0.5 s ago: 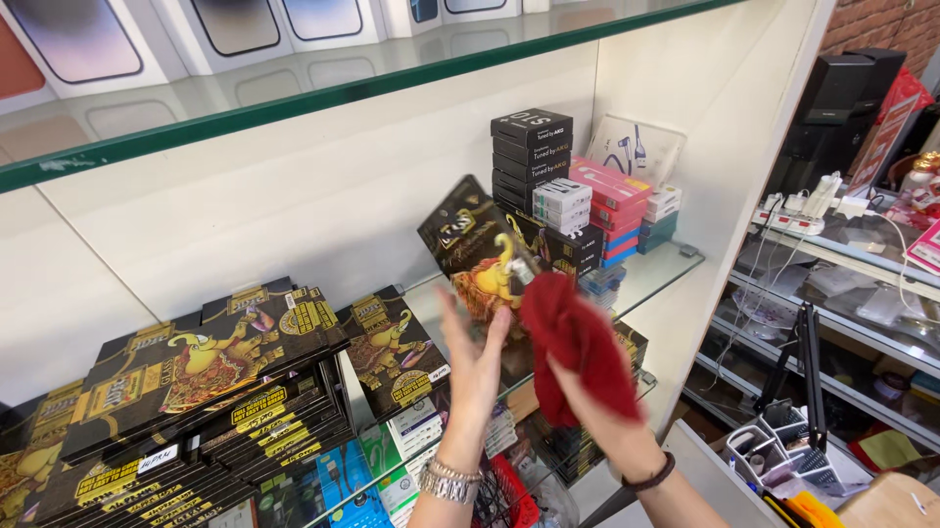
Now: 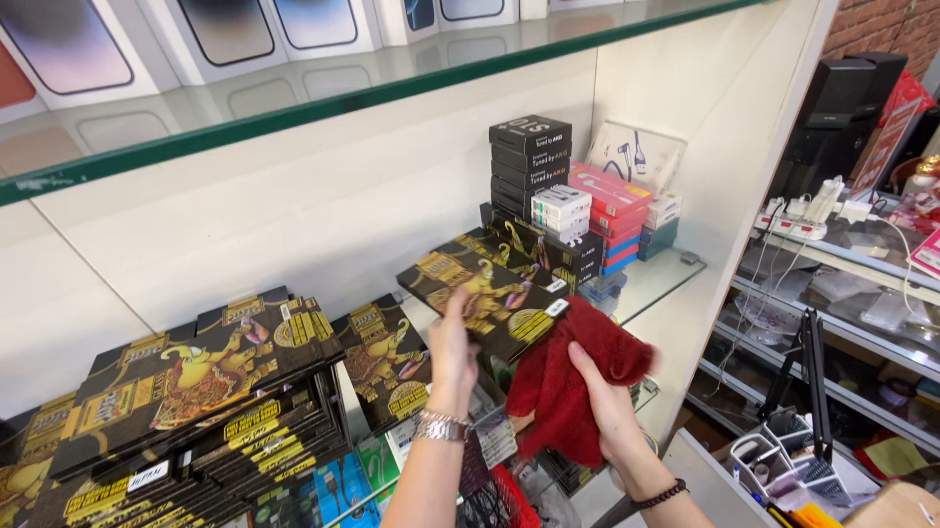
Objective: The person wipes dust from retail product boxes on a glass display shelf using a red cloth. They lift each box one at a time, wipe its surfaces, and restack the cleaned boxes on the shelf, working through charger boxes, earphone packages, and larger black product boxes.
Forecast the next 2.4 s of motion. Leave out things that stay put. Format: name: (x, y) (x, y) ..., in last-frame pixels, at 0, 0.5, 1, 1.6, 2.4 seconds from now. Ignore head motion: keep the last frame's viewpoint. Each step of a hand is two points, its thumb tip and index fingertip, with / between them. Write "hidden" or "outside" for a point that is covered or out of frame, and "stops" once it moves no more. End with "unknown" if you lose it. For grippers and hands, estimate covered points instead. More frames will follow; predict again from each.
red cloth: (573, 378) (589, 355) (528, 356) (480, 362) (473, 292)
black and gold flat boxes: (485, 290) (501, 272) (495, 262) (495, 262) hidden
black and gold flat box: (385, 359) (385, 359) (385, 359) (415, 366) (462, 392)
left hand: (459, 285)/(472, 288) (481, 262)/(439, 260) (457, 314)/(420, 289) (398, 361)/(378, 352) (463, 396)/(465, 368)
right hand: (574, 347)/(571, 331) (559, 343)/(576, 321) (504, 354)/(513, 325) (448, 365)/(461, 330) (445, 280)/(445, 243)

